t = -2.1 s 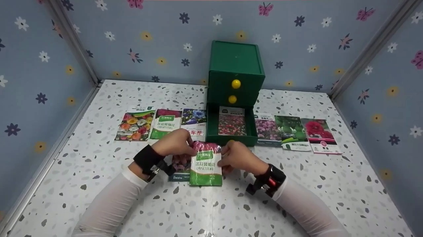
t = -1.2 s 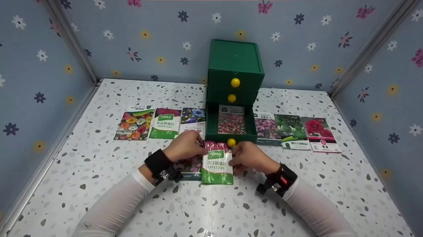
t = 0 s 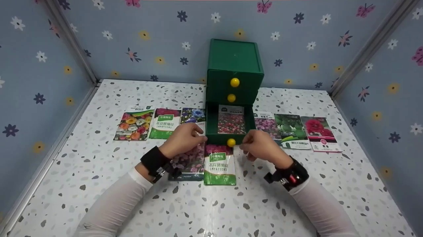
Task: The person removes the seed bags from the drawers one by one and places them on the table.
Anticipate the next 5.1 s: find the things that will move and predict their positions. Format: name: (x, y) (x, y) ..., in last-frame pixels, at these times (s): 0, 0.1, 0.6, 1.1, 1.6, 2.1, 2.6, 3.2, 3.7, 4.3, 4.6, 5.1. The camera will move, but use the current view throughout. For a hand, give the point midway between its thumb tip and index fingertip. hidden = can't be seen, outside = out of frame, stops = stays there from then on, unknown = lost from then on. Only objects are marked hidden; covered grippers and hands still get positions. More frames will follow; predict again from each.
red and pink flower seed bag: (231, 120) (231, 120) (231, 120) (231, 120) (231, 120) (231, 120) (231, 120) (232, 118) (233, 117) (235, 122) (235, 123) (241, 131)
left hand: (201, 133) (202, 129) (210, 117) (217, 119) (221, 122) (220, 126) (221, 125) (218, 117) (217, 115) (215, 118) (216, 119) (222, 124)
right hand: (237, 142) (238, 137) (241, 120) (237, 119) (236, 121) (232, 123) (231, 123) (238, 115) (238, 114) (243, 115) (243, 117) (246, 123)

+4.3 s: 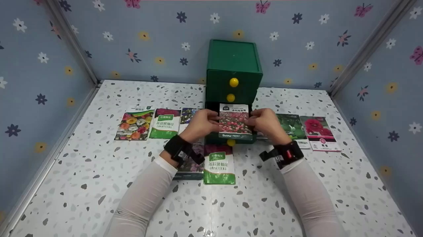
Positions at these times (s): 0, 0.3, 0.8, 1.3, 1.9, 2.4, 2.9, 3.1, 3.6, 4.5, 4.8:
red and pink flower seed bag: (235, 122) (235, 123) (240, 131) (248, 138) (252, 150) (252, 159) (254, 165) (254, 165) (253, 166) (249, 170) (249, 170)
left hand: (215, 118) (216, 119) (222, 124) (229, 130) (234, 140) (234, 150) (234, 158) (232, 159) (232, 161) (230, 150) (222, 129)
right hand: (242, 115) (242, 117) (245, 122) (254, 129) (259, 139) (260, 147) (261, 152) (260, 152) (258, 154) (257, 147) (254, 140)

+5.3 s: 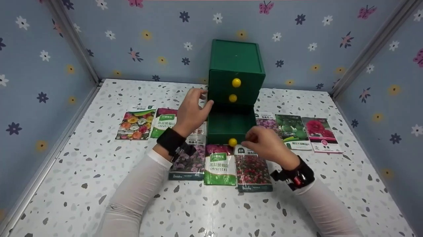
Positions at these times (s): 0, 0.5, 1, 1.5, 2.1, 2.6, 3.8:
green drawer with yellow knob: (232, 125) (232, 125) (232, 125) (232, 125) (232, 125) (231, 123) (225, 111)
left hand: (206, 94) (208, 76) (213, 72) (212, 71) stops
right hand: (239, 138) (230, 139) (226, 141) (226, 142) (227, 142) (225, 138) (225, 114)

